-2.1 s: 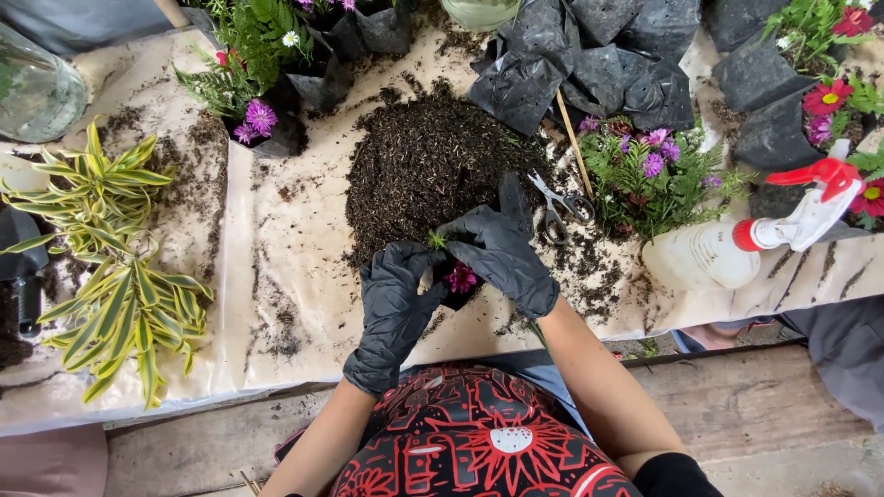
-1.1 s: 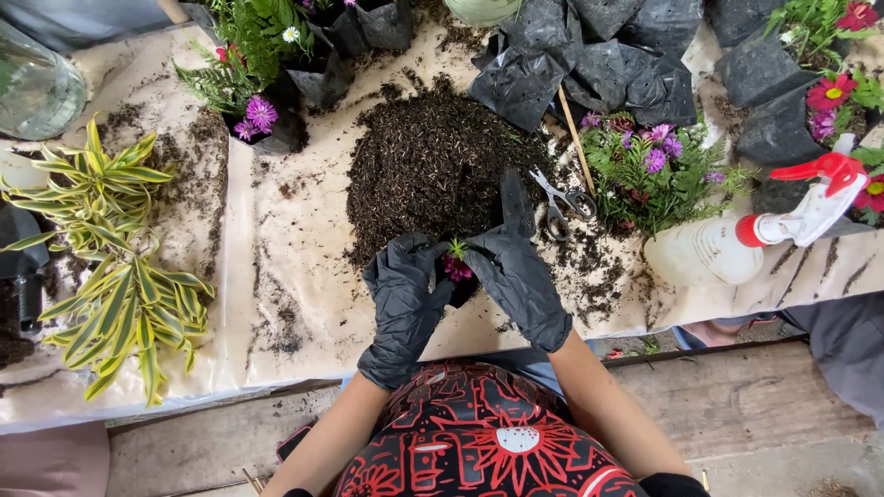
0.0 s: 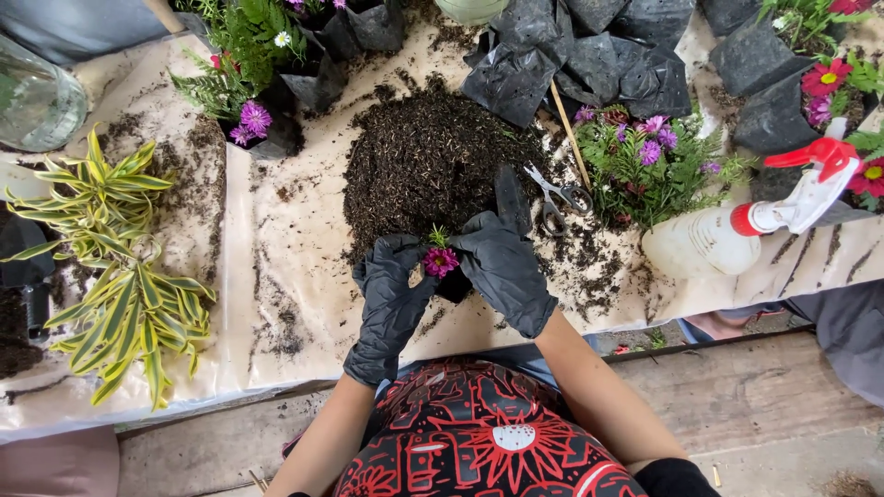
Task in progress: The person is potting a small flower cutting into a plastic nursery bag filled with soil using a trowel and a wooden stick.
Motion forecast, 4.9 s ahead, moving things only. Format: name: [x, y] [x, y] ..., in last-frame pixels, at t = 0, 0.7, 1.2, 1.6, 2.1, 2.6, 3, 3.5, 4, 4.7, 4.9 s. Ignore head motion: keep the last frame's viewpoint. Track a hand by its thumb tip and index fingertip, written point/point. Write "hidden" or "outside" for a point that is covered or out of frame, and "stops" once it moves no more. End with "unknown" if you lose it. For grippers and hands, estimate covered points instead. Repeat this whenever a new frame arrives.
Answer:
black hand trowel: [512, 202] [512, 202] [535, 201] [573, 205] [557, 235] [570, 260] [547, 274] [525, 284] [525, 284] [521, 300] [563, 288]
left hand: [438, 273]/[428, 248] [449, 288]/[428, 244] [443, 291]/[424, 243] [439, 287]/[426, 248] [441, 287]/[431, 255] [444, 289]/[430, 256] [431, 283]/[430, 251] [435, 283]/[433, 253] [434, 286]/[432, 253] [448, 283]/[432, 246] [449, 285]/[433, 250]
right hand: [444, 249]/[458, 224] [489, 261]/[483, 245] [541, 281]/[551, 234] [575, 243]/[587, 229] [605, 258]/[595, 247] [637, 281]/[620, 270] [607, 295]/[594, 288] [549, 324]/[541, 301] [549, 318]/[540, 295] [524, 304]/[539, 290] [608, 289]/[603, 283]

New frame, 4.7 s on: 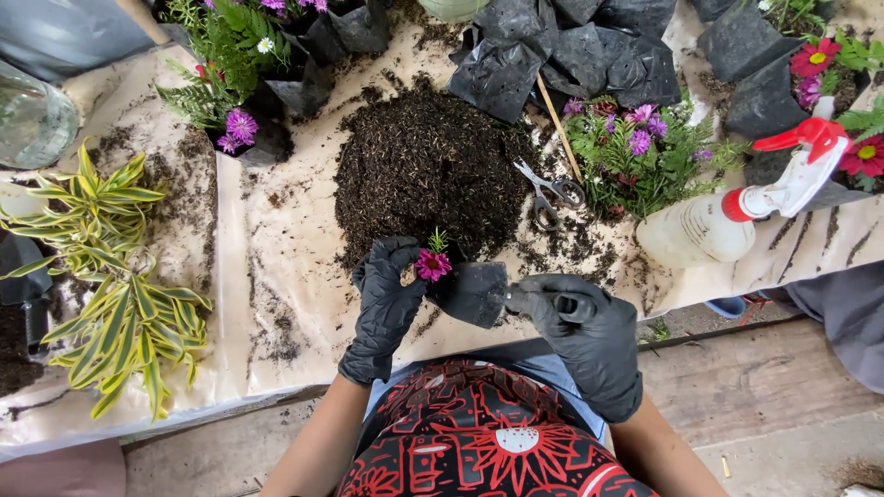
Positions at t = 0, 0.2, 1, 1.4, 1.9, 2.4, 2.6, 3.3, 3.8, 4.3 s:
black hand trowel: [500, 295] [543, 281] [526, 252] [558, 266] [524, 294] [487, 298] [481, 293] [577, 245] [543, 236] [539, 232]
small green leafy sprig: [438, 242] [434, 242] [432, 234] [433, 233] [438, 235] [438, 235] [440, 235] [440, 253] [439, 261] [447, 272]
right hand: [510, 299]/[524, 285] [592, 281]/[587, 275] [589, 264]/[574, 252] [633, 283]/[613, 271] [585, 292]/[572, 287] [510, 295]/[516, 283] [500, 293]/[508, 278] [636, 271]/[627, 263] [559, 273]/[569, 246] [464, 294]/[457, 273]

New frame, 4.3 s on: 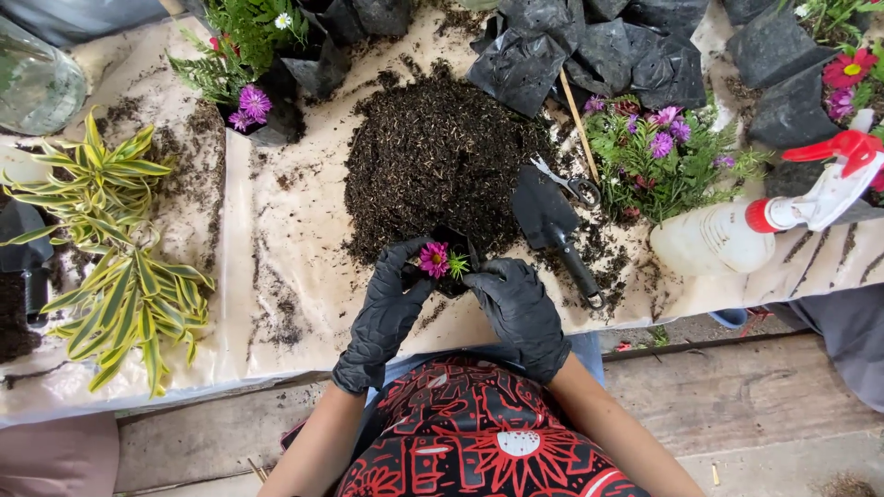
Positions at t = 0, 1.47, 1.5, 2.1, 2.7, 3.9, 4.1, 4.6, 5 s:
small black nursery bag with soil: [449, 266] [451, 284] stops
magenta flower cutting: [434, 258] [444, 283] [443, 283] [451, 278] [448, 275] stops
small green leafy sprig: [457, 265] [470, 287] [468, 289] [474, 282] [467, 286] [458, 288] [456, 288] [464, 282] [470, 285]
left hand: [444, 279]/[427, 241] [433, 296]/[437, 278] [434, 295]/[437, 277] [453, 306]/[448, 281] [454, 296]/[440, 265] [456, 287]/[453, 262] [459, 287]/[454, 261] [452, 283]/[455, 260] [465, 286]/[454, 252]
right hand: [473, 289]/[468, 267] [452, 283]/[462, 255] [450, 282]/[461, 254] [452, 285]/[470, 249] [460, 286]/[456, 269] [472, 292]/[474, 252] [461, 293]/[474, 250] [490, 288]/[475, 269] [473, 305]/[484, 261]

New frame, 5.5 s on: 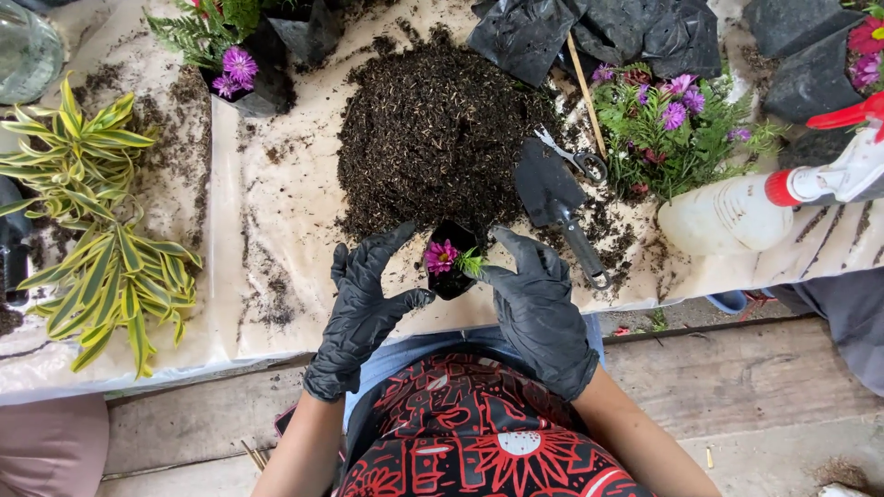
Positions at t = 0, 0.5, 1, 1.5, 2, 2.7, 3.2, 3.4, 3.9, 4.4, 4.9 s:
white spray bottle with red trigger: [761, 202] [761, 202] [761, 202] [761, 202] [761, 202] [761, 202] [749, 203] [761, 206] [607, 357] [571, 324] [545, 287]
small black nursery bag with soil: [450, 262] [451, 260] [457, 246] stops
magenta flower cutting: [441, 257] [442, 252] [447, 239] [452, 234] [446, 231] [446, 233] [448, 232] [448, 229] [448, 233] stops
small green leafy sprig: [471, 262] [475, 261] [479, 238] [488, 231] [470, 228] [479, 237] [481, 235] stops
left hand: [440, 297]/[408, 229] [457, 284]/[434, 222] [461, 273]/[431, 211] [458, 282]/[429, 212] [469, 276]/[430, 219] [460, 273]/[427, 223] [463, 270]/[431, 221] [462, 265]/[434, 220] [463, 268]/[432, 222] [464, 268]/[433, 221] [475, 285]/[435, 221]
right hand: [469, 285]/[480, 244] [450, 278]/[479, 233] [509, 278]/[486, 242] [494, 266]/[470, 237] [470, 272]/[448, 240] [693, 277]/[691, 245] [791, 154]/[882, 136] [828, 129]/outside [581, 318]/[559, 289] [540, 296]/[552, 250] [521, 243]/[525, 229]

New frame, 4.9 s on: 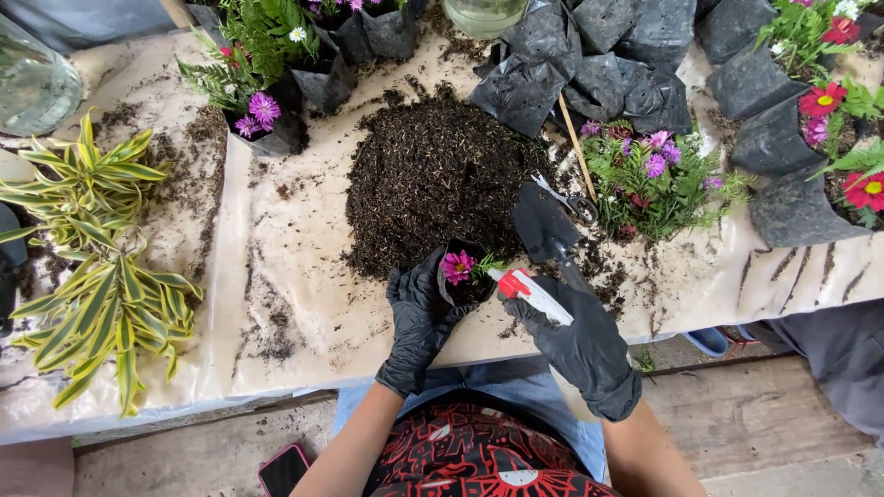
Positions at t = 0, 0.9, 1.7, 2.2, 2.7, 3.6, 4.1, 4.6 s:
white spray bottle with red trigger: [550, 315] [535, 307] [531, 313] [546, 305] [552, 299] [570, 319] [762, 263] [722, 235]
left hand: [477, 317]/[440, 254] [476, 311]/[441, 258] [479, 311]/[439, 256] [480, 315]/[439, 256] [477, 311]/[442, 258] [477, 307]/[442, 252] [472, 297]/[443, 252] [469, 301]/[443, 254]
right hand: [528, 272]/[530, 260] [496, 295]/[509, 279] [498, 314]/[507, 292] [505, 296]/[518, 276] [528, 275]/[527, 267] [546, 317]/[554, 282] [835, 220]/[853, 206] [781, 188]/[823, 183]

